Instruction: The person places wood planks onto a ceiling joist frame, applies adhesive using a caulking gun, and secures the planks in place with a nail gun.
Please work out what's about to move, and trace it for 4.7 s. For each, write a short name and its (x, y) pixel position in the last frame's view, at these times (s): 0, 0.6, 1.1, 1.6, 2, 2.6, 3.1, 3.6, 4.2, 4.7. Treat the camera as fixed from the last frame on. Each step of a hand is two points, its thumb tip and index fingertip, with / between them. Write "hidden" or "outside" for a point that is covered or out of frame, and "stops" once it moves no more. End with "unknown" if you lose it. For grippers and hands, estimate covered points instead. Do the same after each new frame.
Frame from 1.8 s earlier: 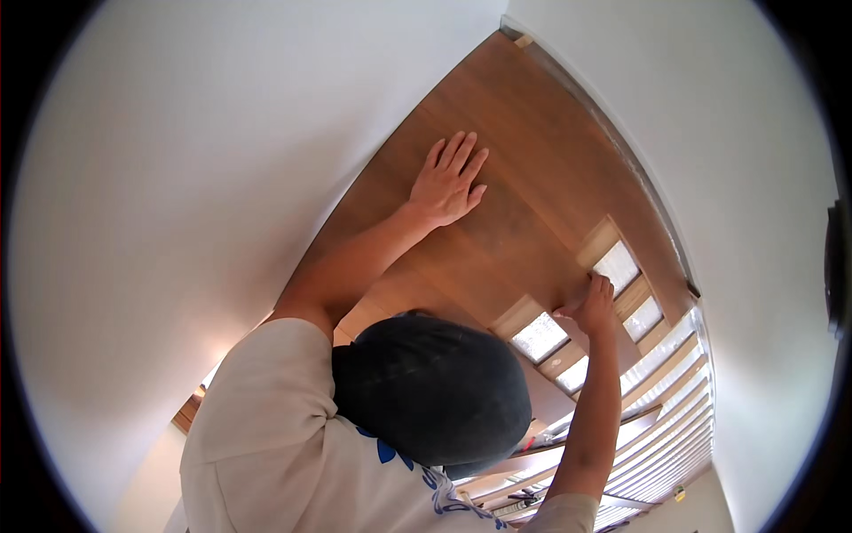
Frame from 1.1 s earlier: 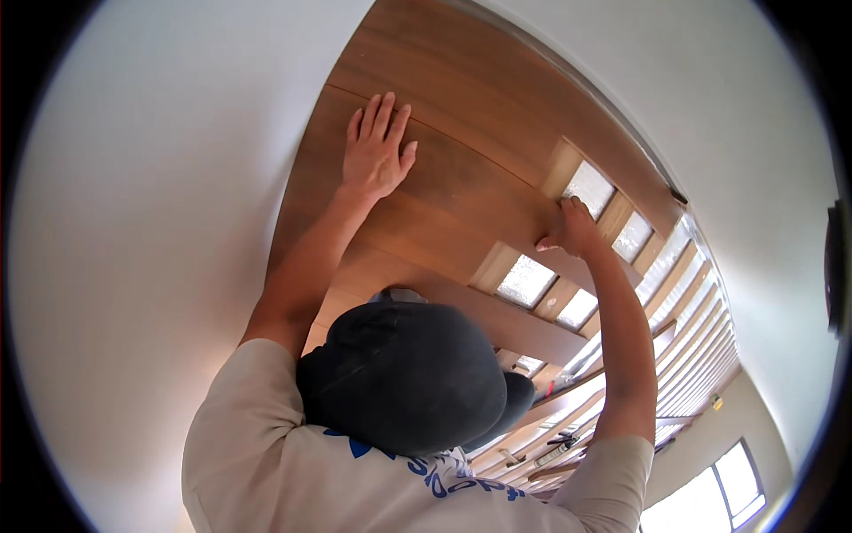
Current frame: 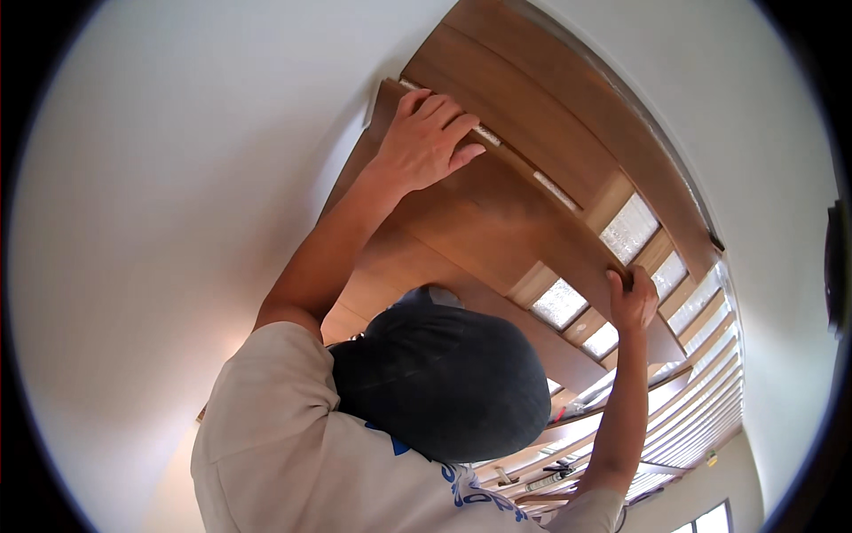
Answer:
long brown wood plank: (522, 217) (474, 284) (456, 207) stops
short brown wood plank: (522, 120) (522, 120) (522, 120) (514, 115) (511, 166) (518, 174) stops
yellow nail gun: hidden hidden hidden hidden hidden hidden hidden (398, 398) (487, 429) (616, 453)
left hand: (473, 145)/(471, 117) (435, 204)/(421, 202) (442, 97)/(431, 85) (417, 79)/(417, 84) (424, 150)/(413, 158) (539, 106)/(538, 69) (510, 70)/(521, 45) (413, 41)/(417, 21) outside (469, 15)/(467, 14)
right hand: (607, 271)/(623, 273) (535, 311)/(550, 316) (563, 276)/(571, 278) (582, 194)/(586, 200) (581, 241)/(585, 242) (571, 358)/(588, 352) (465, 450)/(465, 448) (379, 406)/(377, 406) (440, 438)/(444, 436) (580, 468)/(596, 466)

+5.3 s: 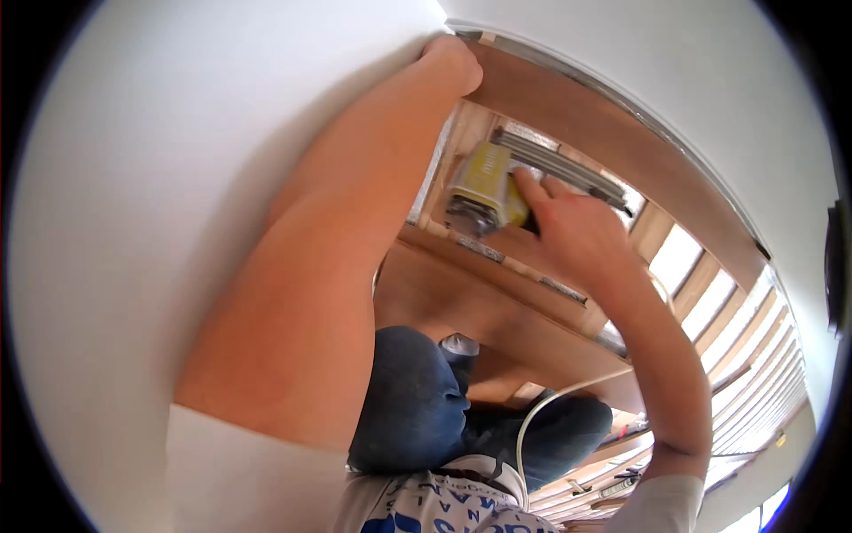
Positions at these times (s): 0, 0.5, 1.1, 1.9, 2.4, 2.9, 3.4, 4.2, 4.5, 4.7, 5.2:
yellow nail gun: (506, 187) (479, 146) (475, 138) (475, 139) (485, 150) (498, 151) (526, 164) (584, 196) (594, 204) (596, 206) (612, 215)
right hand: (522, 229)/(526, 176) (496, 185)/(487, 153) (493, 178)/(484, 145) (494, 179)/(487, 140) (518, 194)/(500, 148) (531, 195)/(516, 147) (549, 202)/(536, 160) (596, 243)/(589, 186) (611, 248)/(602, 194) (611, 247)/(603, 193) (621, 257)/(616, 203)

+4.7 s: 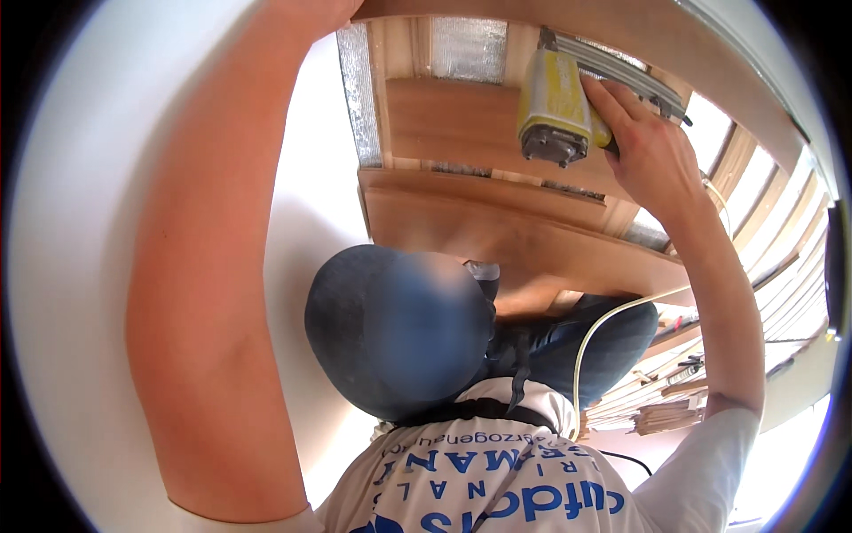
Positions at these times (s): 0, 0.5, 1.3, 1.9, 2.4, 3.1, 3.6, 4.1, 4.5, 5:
short brown wood plank: (493, 128) (493, 128) (493, 128) (493, 128) (493, 128) (493, 128) (493, 128) (493, 128) (493, 128) (521, 158)
yellow nail gun: (576, 103) (603, 108) (681, 348) (601, 393) (552, 367) (539, 364) (539, 364) (539, 364) hidden hidden
caulking gun with blue tube: hidden hidden hidden (689, 367) (689, 367) (689, 367) (689, 367) (692, 355) (686, 409) (677, 489)
left hand: (343, 13)/outside (342, 10)/outside (326, 17)/outside (341, 32)/(344, 6) (331, 26)/outside (486, 205)/(504, 141) (441, 139)/(455, 84) (209, 361)/(192, 341) (373, 251)/(363, 229) (435, 89)/(384, 63)
right hand: (618, 140)/(588, 75) (634, 149)/(610, 85) (654, 366)/(687, 340) (575, 381)/(595, 382) (532, 350)/(542, 359) (592, 363)/(590, 362) (683, 346)/(677, 356) (692, 346)/(687, 340) (673, 391)/(676, 389) (625, 495)/(651, 480)

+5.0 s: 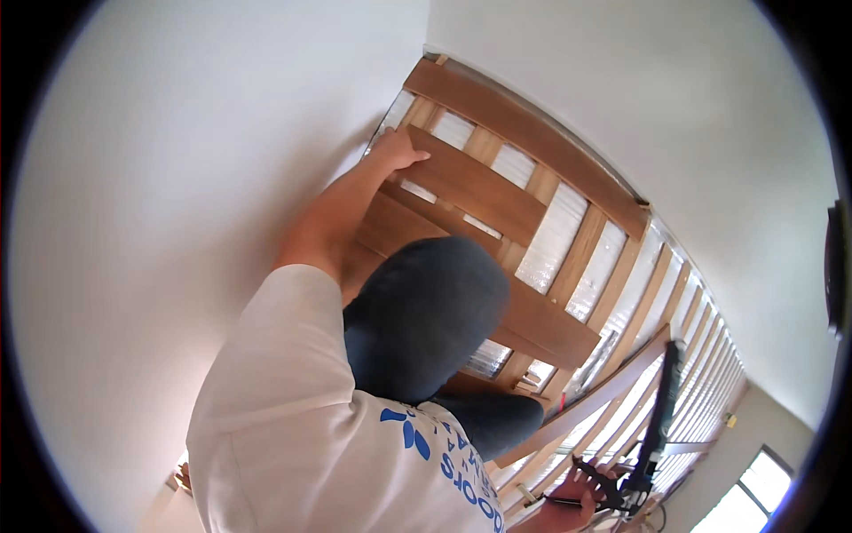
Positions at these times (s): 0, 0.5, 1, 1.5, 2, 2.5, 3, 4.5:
short brown wood plank: (473, 184) (479, 187) (464, 200) (486, 196) (501, 196) (498, 205) (494, 207) (492, 199)
caulking gun with blue tube: (652, 440) (607, 324) (587, 329) (568, 313) (536, 302) (535, 302) (558, 323) (614, 353)
left hand: (427, 154)/(406, 130) (418, 170)/(428, 130) (409, 168)/(418, 145) (434, 164)/(437, 141) (446, 172)/(452, 155) (441, 176)/(448, 160) (437, 175)/(441, 158) (414, 150)/(413, 132)
right hand: (593, 500)/(613, 471) (572, 440)/(582, 404) (551, 449)/(566, 414) (542, 444)/(552, 404) (526, 434)/(527, 400) (524, 432)/(524, 401) (542, 440)/(545, 415) (626, 461)/(597, 391)

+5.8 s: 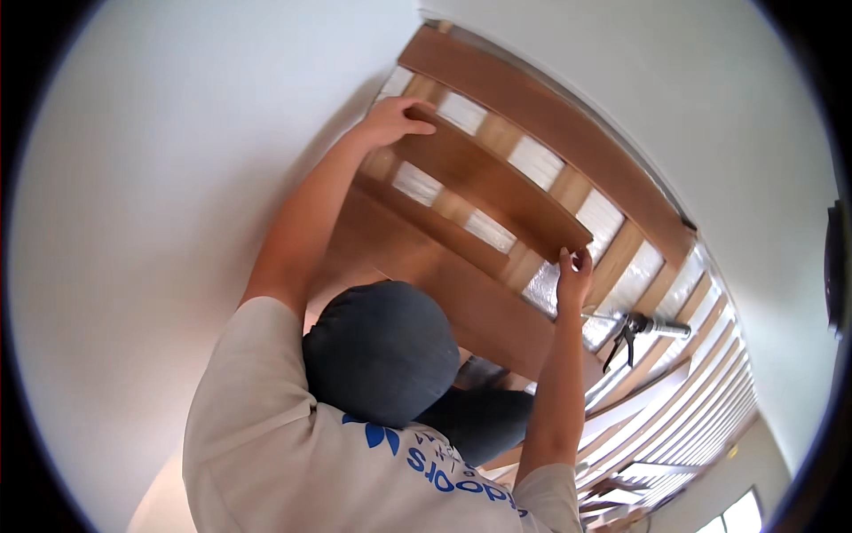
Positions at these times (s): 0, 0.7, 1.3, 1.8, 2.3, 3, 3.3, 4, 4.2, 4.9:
short brown wood plank: (495, 184) (471, 132) (467, 130) (467, 130) (471, 135) (466, 143) (467, 142) (474, 136) stops
left hand: (431, 129)/(430, 110) (403, 117)/(410, 126) (399, 113)/(406, 127) (403, 116)/(406, 133) (400, 117)/(400, 144) (402, 118)/(398, 144) (402, 121)/(398, 145) (471, 173)/(486, 118) (471, 173)/(486, 119) (445, 132)/(462, 97)
right hand: (565, 251)/(579, 246) (558, 188)/(556, 192) (555, 183)/(560, 191) (561, 190)/(573, 203) (534, 198)/(518, 209) (537, 198)/(518, 206) (535, 197)/(517, 205) (519, 196)/(501, 205) (520, 192)/(500, 200) (473, 482)/(469, 480)

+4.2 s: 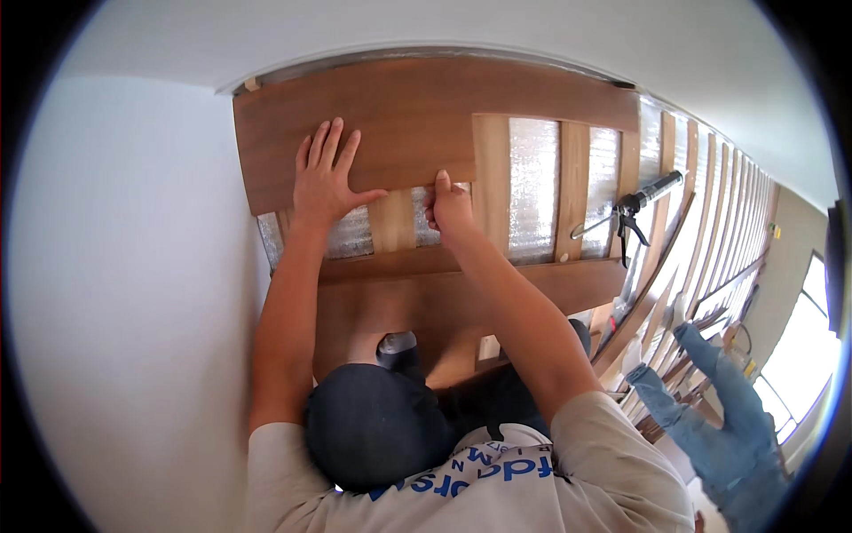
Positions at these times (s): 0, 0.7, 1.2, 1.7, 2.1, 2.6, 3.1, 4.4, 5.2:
yellow nail gun: hidden (509, 435) (522, 438) (535, 440) (623, 445) (631, 270) (519, 190) (498, 187) (494, 180)
left hand: (384, 192)/(359, 133) (333, 170)/(322, 127) (261, 253)/(250, 225) (344, 280)/(339, 252) (373, 246)/(363, 222) (363, 195)/(331, 168) (369, 206)/(333, 176) (357, 206)/(328, 178) (363, 204)/(334, 175)
right hand: (442, 170)/(428, 191) (574, 416)/(570, 416) (489, 412)/(492, 411) (513, 433)/(516, 431) (612, 431)/(621, 422) (653, 284)/(650, 251) (564, 191)/(534, 166) (541, 186)/(519, 177) (537, 181)/(518, 171)

